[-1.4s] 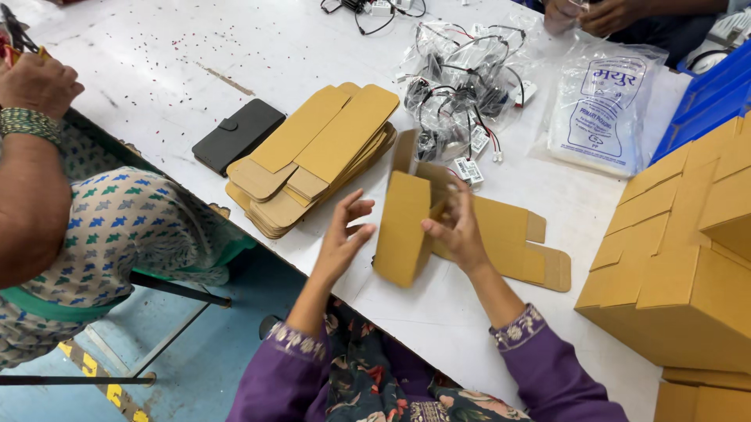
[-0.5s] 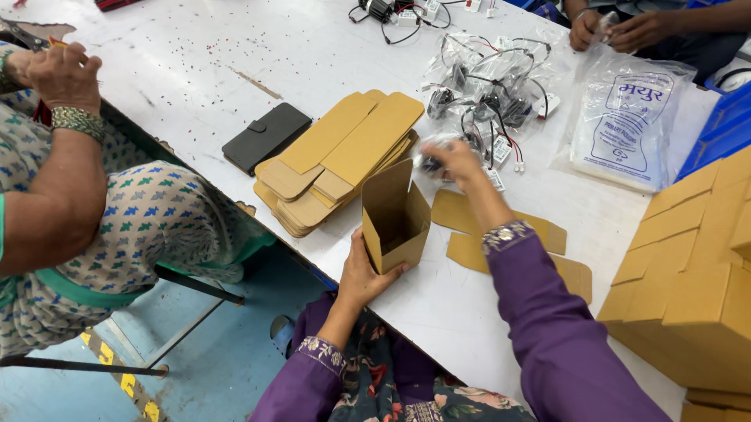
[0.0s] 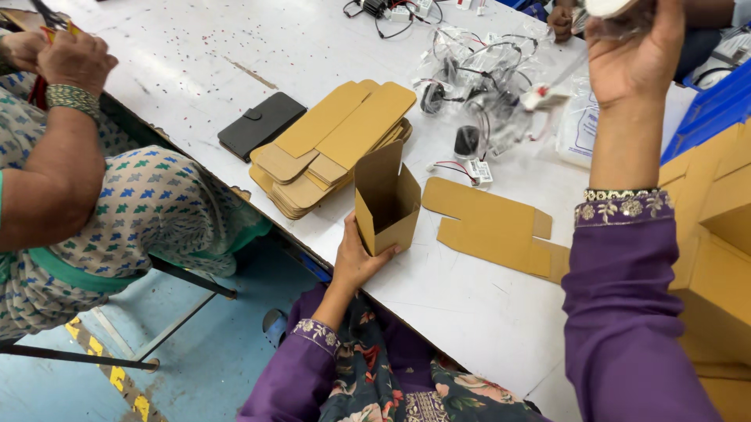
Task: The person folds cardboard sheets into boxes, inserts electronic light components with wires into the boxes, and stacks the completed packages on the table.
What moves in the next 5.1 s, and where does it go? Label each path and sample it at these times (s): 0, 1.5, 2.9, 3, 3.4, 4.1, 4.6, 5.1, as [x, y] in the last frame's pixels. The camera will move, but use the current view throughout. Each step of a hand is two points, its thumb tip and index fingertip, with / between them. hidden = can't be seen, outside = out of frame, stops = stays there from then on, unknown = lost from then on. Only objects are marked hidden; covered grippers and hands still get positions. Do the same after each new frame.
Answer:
brown cardboard box: [387, 209] [433, 225] [431, 225] [430, 227] [434, 225] [437, 230] [440, 232] [453, 243]
bagged light component with wires: [613, 16] [438, 229] [431, 225] [431, 225] [432, 223] [443, 228] hidden hidden
left hand: [399, 247]/[363, 206] [430, 268]/[407, 217] [423, 273]/[402, 216] [405, 248]/[388, 199] [407, 199]/[415, 176] [438, 221]/[432, 201] [436, 214]/[430, 196] [449, 260]/[430, 236]
right hand: outside [474, 241]/[481, 218] [495, 217]/[467, 194] [519, 207]/[506, 185] [449, 235]/[447, 230] [481, 204]/[476, 187] [449, 230]/[453, 192] [462, 236]/[456, 217]

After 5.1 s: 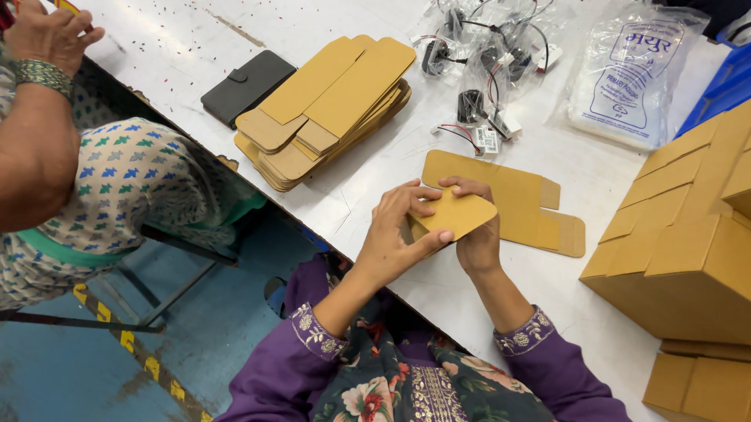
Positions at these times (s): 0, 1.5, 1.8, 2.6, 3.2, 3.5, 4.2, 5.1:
brown cardboard box: [452, 219] [441, 232] [446, 236] outside [715, 248] stops
brown cardboard box: [507, 203] [507, 203] [507, 203] [507, 203] [507, 203] [507, 203] [474, 286] [442, 234]
left hand: [447, 237]/[427, 211] [451, 269]/[445, 213] [442, 266]/[448, 213] outside/[704, 187] [471, 152]/[434, 99] [400, 171]/[387, 125] [409, 230]/[400, 211] [439, 259]/[423, 192]
right hand: [461, 211]/[455, 191] [440, 278]/[435, 248] [445, 270]/[445, 248] [635, 306]/[649, 302] [540, 299]/[541, 296] [495, 275]/[498, 256] [473, 262]/[479, 187] [491, 264]/[435, 212]

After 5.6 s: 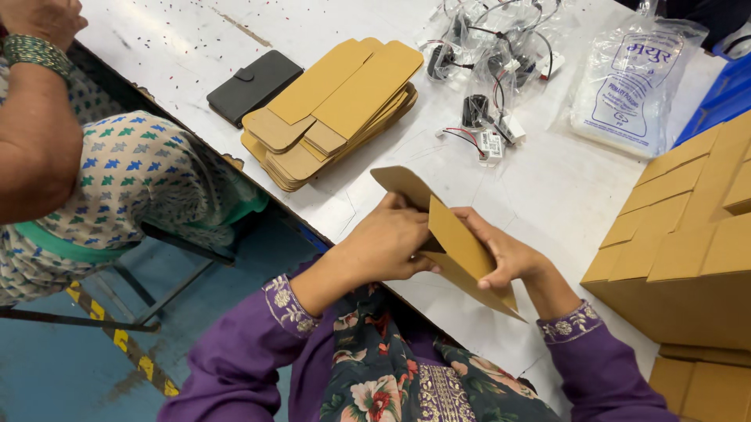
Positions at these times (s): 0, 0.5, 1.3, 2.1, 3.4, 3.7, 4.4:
brown cardboard box: [455, 244] [451, 215] [458, 243] [448, 257] [441, 253] [438, 255] [446, 242]
left hand: [438, 272]/[437, 234] [451, 250]/[444, 187] [453, 236]/[454, 220] [443, 238]/[453, 215] [442, 270]/[430, 234] [439, 267]/[423, 230] [397, 250]/[415, 209]
right hand: [477, 285]/[442, 213] [477, 250]/[465, 179] [469, 247]/[516, 195] [451, 259]/[472, 206] [445, 261]/[482, 223] [441, 260]/[466, 236] [444, 189]/[417, 199]

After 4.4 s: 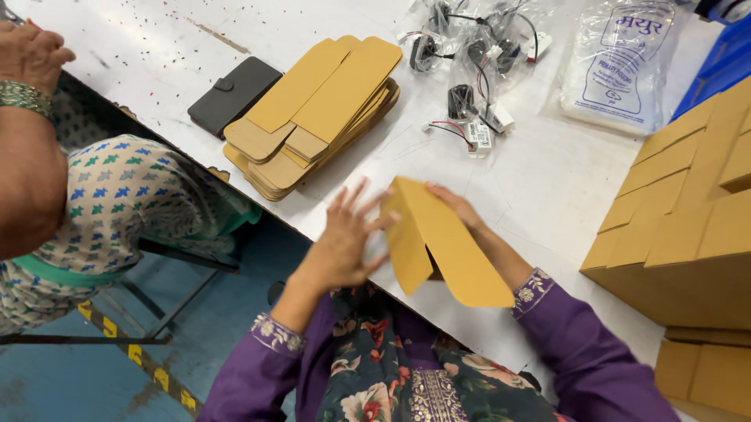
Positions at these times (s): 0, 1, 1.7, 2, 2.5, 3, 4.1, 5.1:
brown cardboard box: [434, 240] [402, 203] [401, 200] [422, 195] [425, 190] [427, 186] [417, 191] [425, 196]
bagged light component with wires: [461, 101] [457, 102] [538, 204] [520, 188] [432, 195] [428, 196] [429, 197] [422, 203]
left hand: [384, 254]/[397, 212] [407, 242]/[372, 199] [407, 242]/[371, 198] [427, 234]/[388, 197] [432, 228]/[392, 196] [429, 231]/[389, 193] [428, 229]/[390, 192] [415, 246]/[382, 188]
right hand: [429, 187]/[403, 199] [460, 81]/[483, 70] [530, 207]/[538, 190] [554, 189]/[552, 181] [414, 241]/[428, 207] [512, 273]/[510, 253] [441, 192]/[435, 181] [461, 202]/[465, 182]

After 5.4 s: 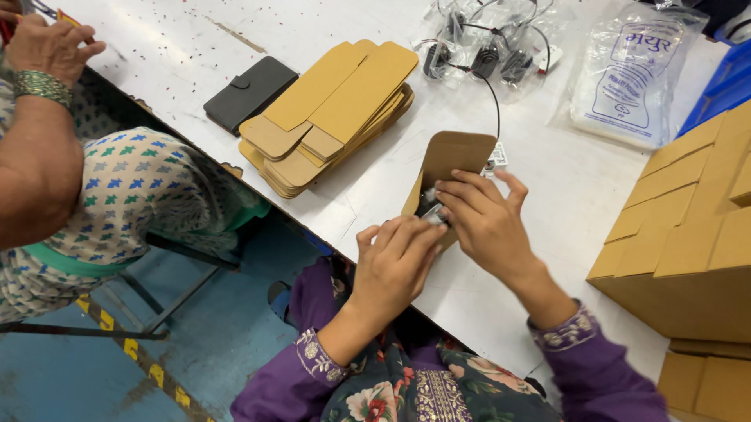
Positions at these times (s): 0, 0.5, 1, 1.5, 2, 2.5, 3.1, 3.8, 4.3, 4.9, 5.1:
brown cardboard box: [448, 193] [446, 185] [444, 194] [438, 209] [433, 210] [443, 222] [455, 223] [505, 219] outside outside outside
bagged light component with wires: [434, 206] [441, 190] [432, 191] hidden hidden hidden hidden hidden hidden hidden hidden
left hand: [433, 244]/[437, 221] [452, 234]/[432, 191] [414, 219]/[410, 193] [426, 198]/[425, 180] [431, 247]/[417, 171] [458, 274]/[427, 186] [478, 286]/[428, 196] [447, 249]/[469, 204] outside outside outside
right hand: [444, 204]/[438, 188] [501, 180]/[499, 156] [443, 197]/[440, 173] [450, 186]/[453, 184] [437, 237]/[445, 202] [462, 224]/[454, 207] [456, 250]/[446, 225] [478, 247]/[476, 235] [571, 325]/[567, 320] [545, 315]/[546, 308] [548, 306]/[545, 299]

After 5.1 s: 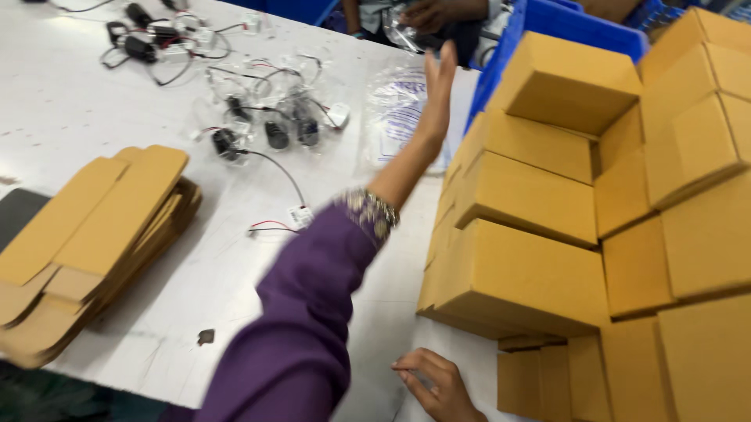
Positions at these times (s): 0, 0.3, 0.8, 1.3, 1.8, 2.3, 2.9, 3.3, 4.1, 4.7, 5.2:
brown cardboard box: [82, 225] [82, 225] [82, 225] [106, 232] [228, 263] [275, 300] [283, 333] [292, 327] [309, 350] [275, 345] [270, 382]
left hand: [457, 67]/[448, 50] [447, 119]/[446, 107] [232, 225]/[163, 164] [100, 282]/[16, 240] [163, 351]/[138, 326] [222, 315]/[190, 297] [235, 374]/[220, 333] [281, 372]/[237, 324] [281, 386]/[272, 363] outside/[204, 357] outside/[151, 347]
right hand: [401, 375]/[396, 370] [381, 391]/[375, 384] outside/[318, 419] [199, 304]/[208, 278] [268, 256]/[267, 234] [299, 290]/[275, 270] [316, 331]/[291, 309] [295, 341]/[279, 294] [289, 398]/[259, 324] [294, 370]/[305, 315] [278, 404]/[286, 361]

